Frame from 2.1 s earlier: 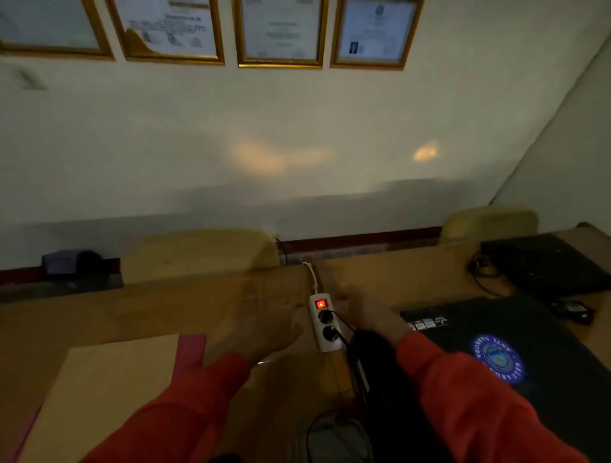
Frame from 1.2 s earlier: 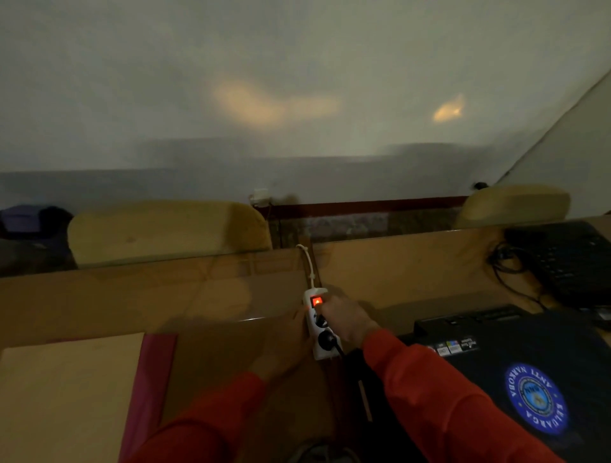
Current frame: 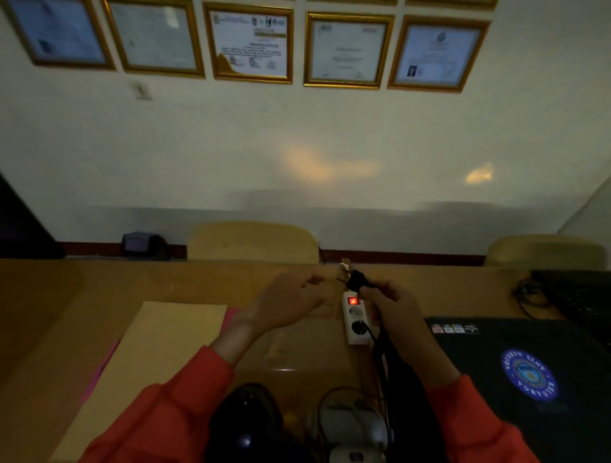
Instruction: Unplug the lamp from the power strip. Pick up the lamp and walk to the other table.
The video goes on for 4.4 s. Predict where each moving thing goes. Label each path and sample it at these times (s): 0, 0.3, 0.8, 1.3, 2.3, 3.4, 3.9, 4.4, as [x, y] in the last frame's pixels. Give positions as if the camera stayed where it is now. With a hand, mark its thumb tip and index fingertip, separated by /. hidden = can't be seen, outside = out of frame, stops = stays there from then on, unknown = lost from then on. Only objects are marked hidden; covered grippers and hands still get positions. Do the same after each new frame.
black desk lamp: [256, 437] [256, 437] [256, 437] [256, 437] outside outside hidden hidden
black two-pin lamp plug with cord: [357, 282] [353, 332] [357, 416] outside [370, 450] outside hidden hidden
left hand: [326, 290]/[328, 274] [311, 337]/[317, 316] outside outside outside/[304, 451] unknown
right hand: [363, 288]/[361, 286] [361, 332]/[357, 337] [361, 429]/[354, 428] outside [378, 453]/outside outside unknown

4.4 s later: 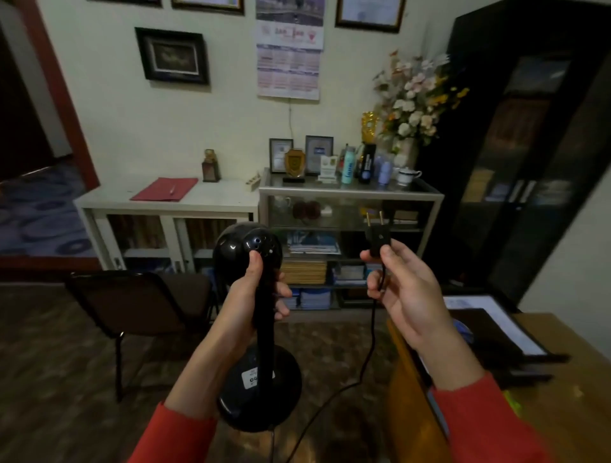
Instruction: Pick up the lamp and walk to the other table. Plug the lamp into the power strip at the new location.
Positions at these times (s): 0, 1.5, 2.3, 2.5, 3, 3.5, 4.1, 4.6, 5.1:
black desk lamp: [262, 323] [213, 162] [217, 162] [220, 165] [221, 167] stops
black two-pin lamp plug with cord: [378, 238] [241, 112] [240, 133] [240, 138] [247, 174] [249, 180] stops
left hand: [259, 254]/[289, 278] [211, 129]/[222, 143] [215, 137]/[224, 147] [218, 144]/[227, 153] [220, 153]/[227, 161] [226, 181]/[225, 179] [243, 194]/[245, 192] stops
right hand: [382, 249]/[371, 242] [242, 116]/[239, 112] [242, 135]/[241, 131] [242, 141]/[239, 136] [249, 173]/[245, 174] [254, 179]/[248, 179] [250, 177]/[248, 179] stops

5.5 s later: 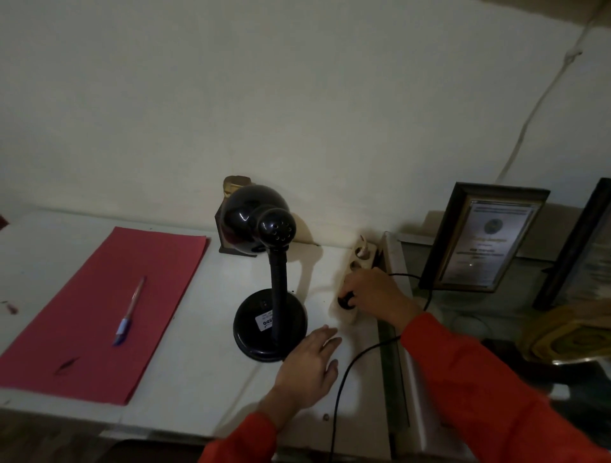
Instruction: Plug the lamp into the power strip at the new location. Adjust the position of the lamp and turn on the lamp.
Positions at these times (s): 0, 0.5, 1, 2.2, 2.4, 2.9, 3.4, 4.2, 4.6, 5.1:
black desk lamp: [277, 272] [276, 272] [278, 266] [285, 226] stops
left hand: [337, 358]/[339, 334] [262, 361]/[271, 358] [250, 335]/[244, 303] [291, 289]/[263, 261] [294, 281]/[266, 254] [297, 283]/[268, 256] [286, 286]/[273, 257] [293, 289]/[286, 262] [287, 297]/[283, 266] [286, 296]/[283, 264]
right hand: [349, 296]/[340, 295] [293, 331]/[296, 297] [269, 345]/[283, 302] [312, 241]/[311, 235] [314, 235]/[313, 230] [315, 237]/[314, 233] [311, 246]/[314, 237] [312, 283]/[309, 271] stops

